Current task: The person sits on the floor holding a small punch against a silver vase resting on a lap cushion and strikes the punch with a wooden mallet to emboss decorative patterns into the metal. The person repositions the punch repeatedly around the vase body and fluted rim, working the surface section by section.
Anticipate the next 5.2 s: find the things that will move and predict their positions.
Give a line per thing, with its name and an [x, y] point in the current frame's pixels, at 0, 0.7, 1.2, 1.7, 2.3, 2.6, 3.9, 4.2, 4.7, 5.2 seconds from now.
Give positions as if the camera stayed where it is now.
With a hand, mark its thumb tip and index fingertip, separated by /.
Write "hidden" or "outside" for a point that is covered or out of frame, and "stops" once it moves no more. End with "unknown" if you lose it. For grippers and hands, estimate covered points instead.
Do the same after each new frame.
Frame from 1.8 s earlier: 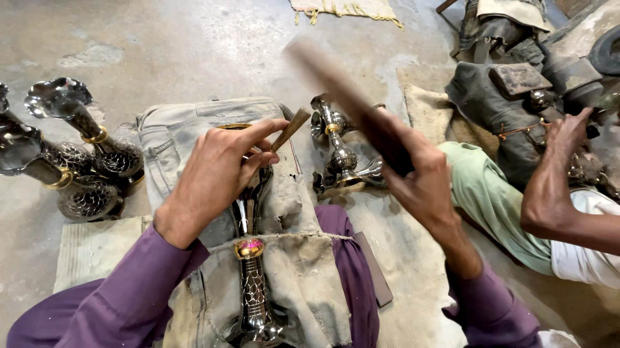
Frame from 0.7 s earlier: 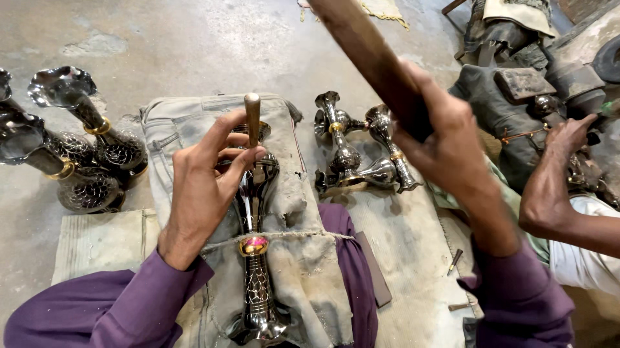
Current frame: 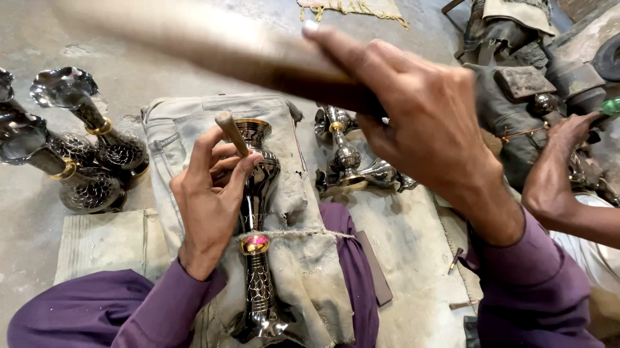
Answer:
wooden mallet stick: [266, 63] [311, 75] [389, 97] [417, 152] [336, 102] [308, 81] [321, 145] [360, 80] [284, 74] [268, 98]
small metal punch: [235, 137] [265, 130] [293, 142] [306, 160] [258, 130] [254, 131] [262, 145] [270, 148] [238, 143] [221, 151]
left hand: [254, 156]/[231, 126] [265, 154]/[261, 120] [281, 163]/[296, 127] [281, 173]/[305, 150] [260, 157]/[252, 116] [256, 155]/[250, 116] [250, 167]/[258, 128] [256, 172]/[267, 133] [242, 163]/[232, 132] [243, 168]/[214, 140]
right hand: [348, 87]/[312, 38] [374, 105]/[367, 60] [384, 155]/[389, 112] [370, 191]/[379, 169] [387, 153]/[373, 104] [396, 109]/[375, 62] [365, 174]/[347, 132] [391, 148]/[372, 106] [363, 113]/[338, 74] [345, 107]/[310, 60]

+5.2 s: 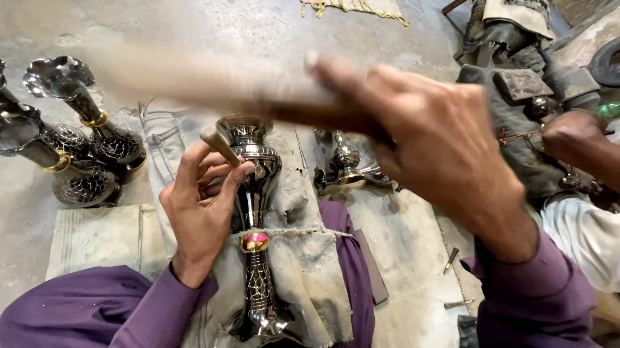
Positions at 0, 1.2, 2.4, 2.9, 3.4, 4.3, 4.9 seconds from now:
wooden mallet stick: [276, 97] [329, 120] [327, 130] [329, 143] [325, 131] [235, 336] [302, 333]
small metal punch: [224, 149] [256, 139] [288, 147] [293, 157] [284, 155] [213, 248] [203, 249]
left hand: [246, 166]/[217, 138] [259, 160]/[250, 126] [274, 167]/[287, 130] [273, 176]/[292, 145] [270, 177]/[280, 143] [240, 261]/[216, 238] [232, 260]/[208, 241]
right hand: [353, 108]/[320, 61] [385, 165]/[377, 118] [374, 174]/[373, 140] [364, 176]/[369, 151] [378, 173]/[376, 141] [305, 338]/[291, 302] [276, 340]/[271, 332]

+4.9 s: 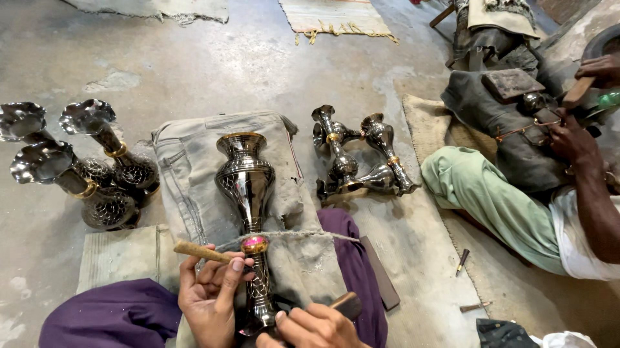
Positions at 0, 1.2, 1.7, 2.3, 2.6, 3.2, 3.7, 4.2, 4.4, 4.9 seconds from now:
wooden mallet stick: [300, 327] [360, 150] [362, 134] [344, 147] [365, 139] [340, 152] [340, 148] [346, 146] [337, 148] [337, 146]
small metal punch: [209, 254] [289, 134] [295, 141] [295, 144] [297, 145] [295, 146] [294, 147] stops
left hand: [235, 263]/[214, 247] [277, 156]/[289, 129] [274, 159]/[292, 139] [277, 162]/[295, 139] [279, 163]/[294, 138] [279, 163]/[294, 137] [276, 164]/[292, 139] [273, 167]/[292, 144] stops
right hand: [277, 334]/[271, 326] [343, 216]/[364, 173] [351, 202]/[363, 166] [364, 204]/[373, 165] [365, 205]/[374, 171] [361, 210]/[365, 177] [363, 208]/[368, 173] [365, 205]/[371, 172] [364, 207]/[367, 174] [366, 204]/[372, 170]

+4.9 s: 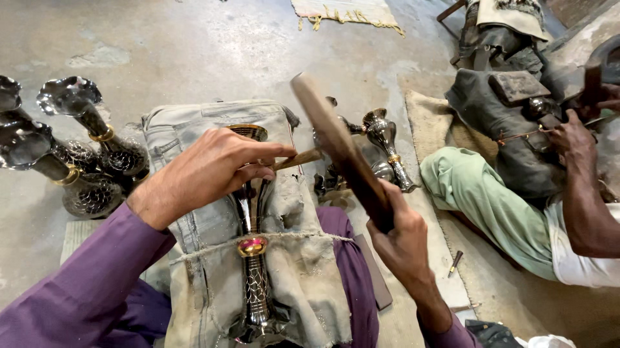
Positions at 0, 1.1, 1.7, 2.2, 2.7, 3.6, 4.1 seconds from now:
wooden mallet stick: [344, 155] [287, 259] [274, 270] [384, 219] [350, 198] [341, 187] [344, 197]
small metal punch: [296, 159] [210, 241] [217, 224] [265, 127] [295, 153] [299, 164] [299, 169]
left hand: [272, 175]/[297, 152] [229, 263]/[217, 236] [244, 265]/[233, 233] [260, 155]/[268, 119] [276, 170]/[298, 147] [272, 171]/[299, 155] [275, 174]/[301, 162]
right hand: [370, 218]/[379, 184] [305, 326]/[306, 291] [303, 321]/[308, 275] [306, 251]/[320, 242] [326, 234]/[333, 220] [343, 233]/[352, 204] [343, 241]/[351, 219]

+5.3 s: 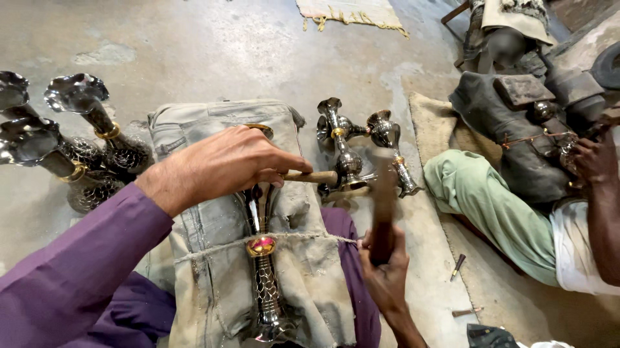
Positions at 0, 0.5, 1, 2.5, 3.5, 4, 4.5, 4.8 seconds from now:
wooden mallet stick: [383, 206] [406, 215] [401, 188] [359, 128] [300, 92] [301, 86] [349, 120] [356, 141]
small metal punch: [309, 177] [297, 176] [290, 139] [302, 133] [253, 134] [254, 133] [292, 130] [307, 141]
left hand: [291, 180]/[312, 166] [272, 183]/[298, 167] [277, 164]/[294, 136] [287, 154]/[301, 128] [264, 153]/[246, 122] [266, 153]/[250, 124] [281, 156]/[294, 123] [288, 165]/[307, 134]
right hand: [363, 248]/[376, 224] [370, 244]/[387, 224] [369, 240]/[392, 203] [396, 175]/[402, 129] [384, 117]/[357, 57] [369, 117]/[342, 62] [380, 169]/[371, 119] [380, 185]/[379, 141]

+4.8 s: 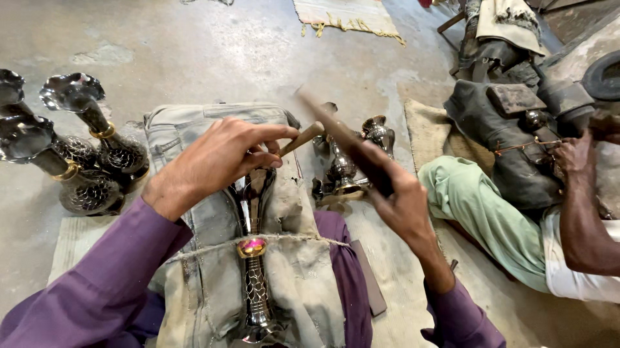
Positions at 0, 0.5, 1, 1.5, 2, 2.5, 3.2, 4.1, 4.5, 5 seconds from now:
wooden mallet stick: [349, 143] [348, 131] [342, 82] [287, 90] [311, 57] [236, 43] [273, 81] [350, 170] [381, 167] [393, 84]
small metal punch: [299, 141] [292, 138] [266, 128] [244, 128] [234, 146] [214, 135] [233, 130] [295, 160] [294, 158] [263, 132]
left hand: [280, 165]/[299, 135] [277, 161]/[292, 129] [263, 155]/[261, 119] [255, 153]/[239, 120] [246, 160]/[227, 133] [240, 155]/[210, 127] [250, 153]/[229, 124] [266, 171]/[299, 157] [264, 172]/[292, 154] [251, 156]/[259, 120]
right hand: [372, 187]/[370, 143] [379, 179]/[383, 132] [382, 140]/[368, 84] [356, 116]/[321, 65] [356, 113]/[331, 40] [326, 80]/[278, 13] [343, 83]/[301, 43] [370, 206]/[382, 176] [367, 198]/[378, 167] [377, 148]/[407, 97]

